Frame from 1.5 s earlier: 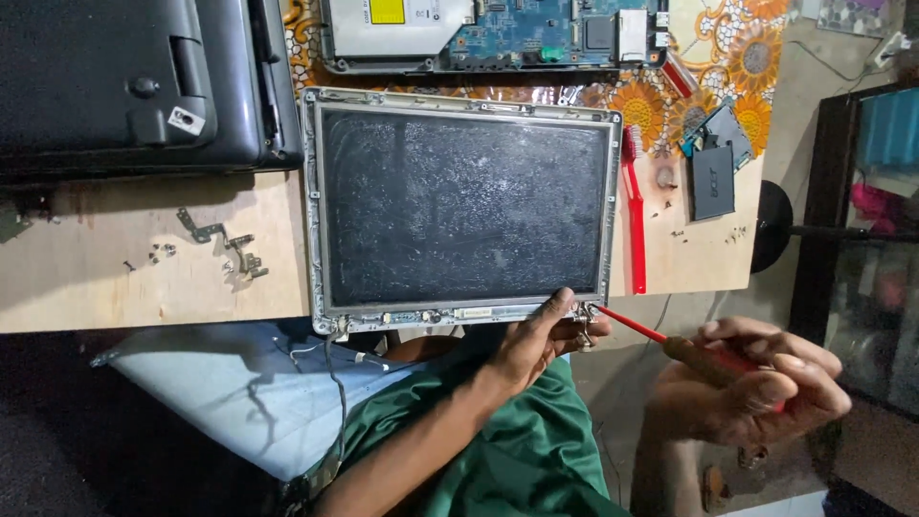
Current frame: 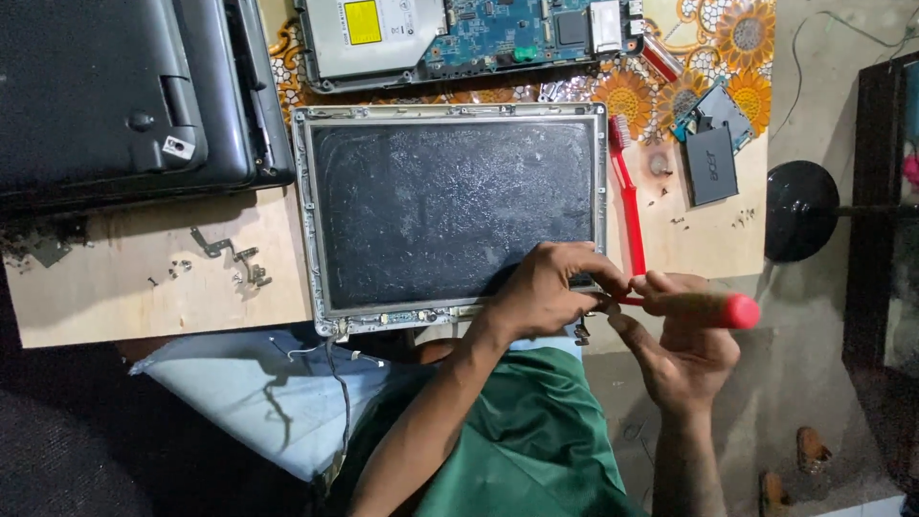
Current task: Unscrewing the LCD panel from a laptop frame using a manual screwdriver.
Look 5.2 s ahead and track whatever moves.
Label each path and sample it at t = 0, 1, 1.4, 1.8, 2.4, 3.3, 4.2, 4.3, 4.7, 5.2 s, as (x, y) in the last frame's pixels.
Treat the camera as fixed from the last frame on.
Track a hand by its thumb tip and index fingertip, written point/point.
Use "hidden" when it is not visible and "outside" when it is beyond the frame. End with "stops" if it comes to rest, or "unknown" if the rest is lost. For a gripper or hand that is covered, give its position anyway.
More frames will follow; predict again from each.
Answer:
red and tan screwdriver: (686, 306) (698, 318) (708, 329) (708, 328) (706, 328) (712, 326) (728, 329) (728, 330) (699, 313) (677, 305)
tiny screw: hidden hidden hidden hidden hidden (596, 300) hidden hidden hidden (194, 280)
left hand: (618, 303)/(626, 293) (596, 299)/(619, 281) (596, 297)/(619, 284) (593, 300)/(621, 285) (588, 300)/(613, 289) (588, 293)/(615, 283) (592, 299)/(614, 291) (594, 297)/(613, 288) (559, 311)/(568, 285) (184, 311)/(180, 281)
right hand: (615, 321)/(655, 284) (623, 323)/(662, 279) (634, 319)/(674, 285) (629, 319)/(668, 285) (622, 318)/(652, 289) (637, 317)/(697, 275) (649, 314)/(718, 276) (651, 310)/(719, 278) (680, 310)/(709, 293) (675, 308)/(670, 301)

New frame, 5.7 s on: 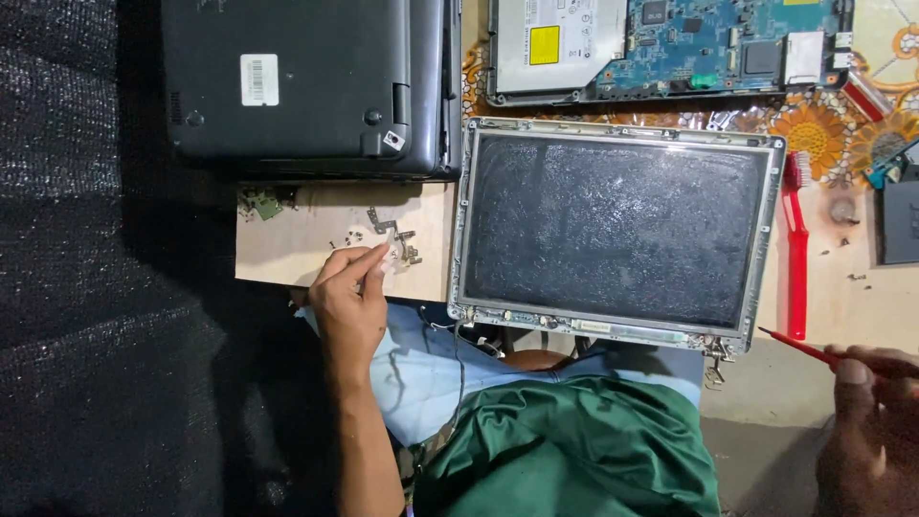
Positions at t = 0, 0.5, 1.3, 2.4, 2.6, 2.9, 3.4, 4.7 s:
red and tan screwdriver: (876, 368) (899, 381) outside (885, 366) (889, 378) (871, 371) (871, 375) (882, 379)
left hand: (382, 271)/(385, 245) (383, 271)/(387, 239) (632, 349)/(650, 332) (750, 335)/(795, 331) (746, 326)/(787, 339) (749, 325)/(775, 337) (750, 331)/(764, 338) (749, 321)/(798, 319)
right hand: (857, 368)/(864, 362) (861, 367)/(906, 371) (832, 362)/outside (806, 359)/(848, 341) (817, 380)/(873, 347) outside outside outside

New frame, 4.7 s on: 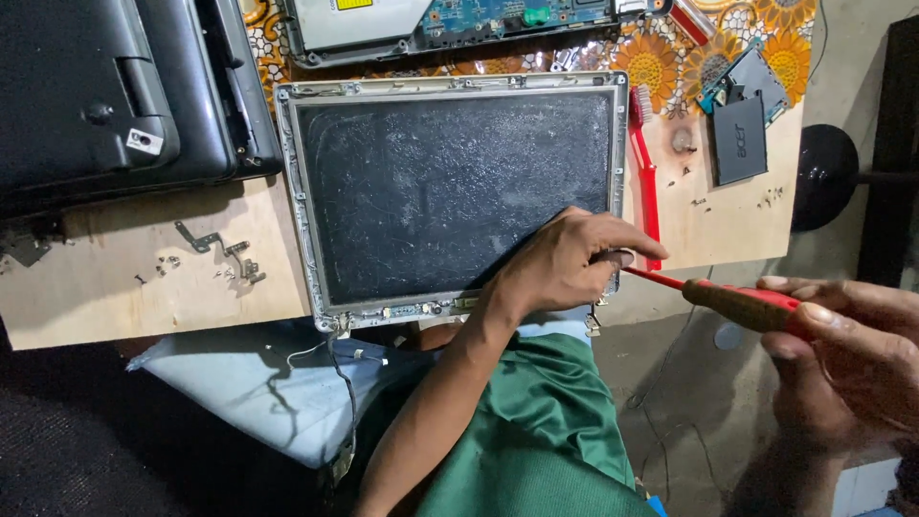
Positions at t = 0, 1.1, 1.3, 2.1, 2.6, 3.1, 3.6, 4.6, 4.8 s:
red and tan screwdriver: (732, 302) (725, 309) (730, 305) (724, 283) (725, 287) (732, 283) (736, 307) (757, 315) (760, 316)
left hand: (619, 263)/(660, 255) (634, 281)/(643, 278) (628, 276)/(643, 272) (611, 267)/(639, 257) (608, 271)/(638, 249) (609, 270)/(638, 248) (600, 260)/(609, 268) (611, 264)/(611, 267) (613, 265)/(604, 274)
right hand: (776, 338)/(815, 313) (708, 311)/(758, 280) (671, 310)/(717, 265) (649, 289)/(671, 262) (647, 289)/(689, 253) (648, 285)/(679, 254) (638, 288)/(669, 270) (659, 294)/(723, 254) (664, 291)/(731, 255)

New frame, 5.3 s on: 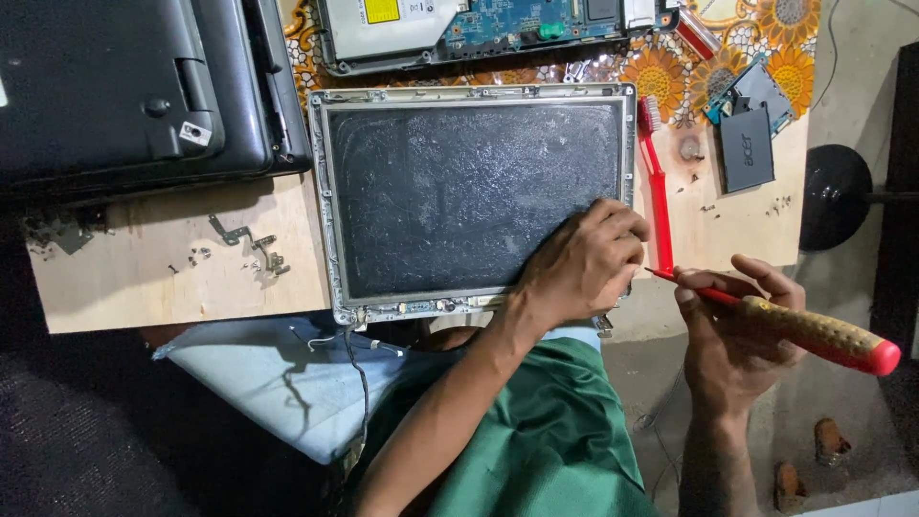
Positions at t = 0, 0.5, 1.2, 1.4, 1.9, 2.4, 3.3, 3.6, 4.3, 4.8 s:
red and tan screwdriver: (775, 317) (734, 298) (722, 296) (732, 302) (762, 323) (760, 326) (755, 328) (742, 325) (734, 317) (715, 318)
left hand: (628, 264)/(625, 267) (445, 413)/(435, 409) (221, 294)/(216, 278) (220, 298)/(220, 277) (214, 316)/(206, 304) (616, 319)/(636, 307) (614, 284)/(647, 286) (613, 284)/(648, 285) (621, 286)/(646, 294) (629, 287)/(636, 295)
right hand: (680, 294)/(746, 260) (681, 294)/(731, 271) (674, 296)/(724, 269) (684, 294)/(730, 273) (683, 309)/(721, 289) (680, 305)/(719, 284) (675, 308)/(711, 290) (663, 309)/(687, 289) (792, 330)/(849, 301) (773, 351)/(786, 331)

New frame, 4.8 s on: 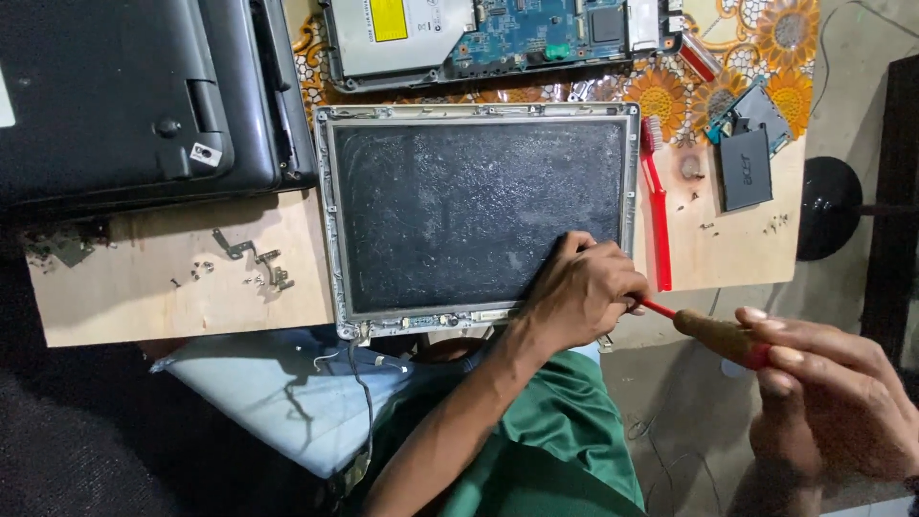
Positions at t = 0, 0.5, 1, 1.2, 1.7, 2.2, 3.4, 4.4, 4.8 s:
red and tan screwdriver: (715, 333) (729, 336) (733, 340) (721, 345) (744, 341) (757, 342) (748, 328) stops
left hand: (629, 299)/(636, 307) (631, 301)/(636, 307) (639, 303)/(640, 306) (621, 298)/(645, 305) (599, 282)/(644, 277) (606, 285)/(639, 278) (634, 298)/(636, 297) stops
right hand: (772, 367)/(784, 347) (750, 365)/(814, 360) (776, 409)/(796, 384) (800, 454)/(784, 400) (801, 395)/(810, 365) (785, 375)/(831, 362) (650, 305)/(673, 295) (667, 314)/(690, 295) (663, 316)/(683, 295)

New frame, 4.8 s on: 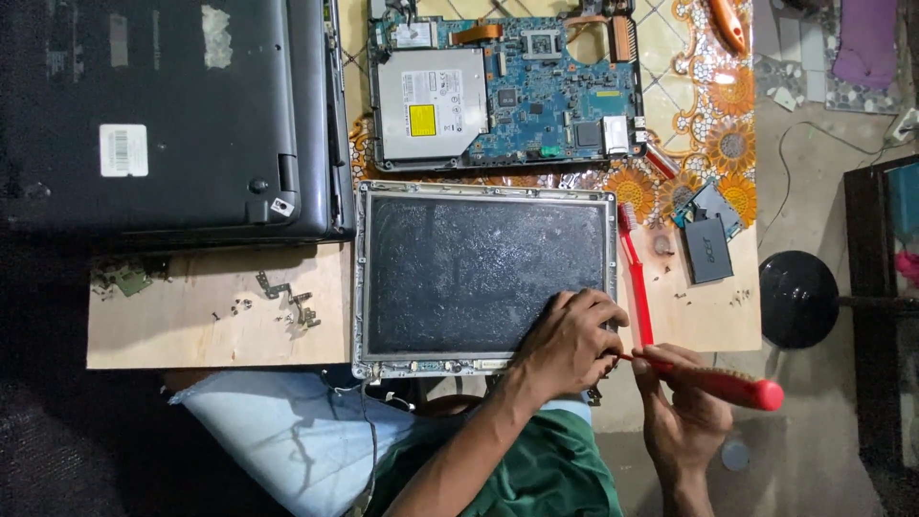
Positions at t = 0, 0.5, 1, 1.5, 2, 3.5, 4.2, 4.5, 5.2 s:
red and tan screwdriver: (707, 379) (717, 384) (737, 380) (751, 396) (690, 347) (642, 386) (656, 409) (613, 415) (594, 424)
metal laptop hinge: (595, 395) (595, 395) (595, 395) (595, 395) (595, 395) (594, 366) (607, 372) (591, 409) (475, 503)
left hand: (610, 355)/(614, 356) (610, 349)/(608, 349) (604, 339)/(602, 335) (629, 369)/(626, 366) (241, 358)/(240, 347) (262, 325)/(262, 318) (361, 401)/(356, 379) (541, 425)/(548, 383) (453, 501)/(447, 486)
right hand: (637, 372)/(652, 352) (648, 368)/(663, 358) (665, 367)/(677, 360) (693, 377)/(699, 368) (673, 345)/(663, 345) (594, 394)/(607, 398) (613, 412)/(626, 400) (601, 447)/(590, 418) (583, 460)/(554, 420)

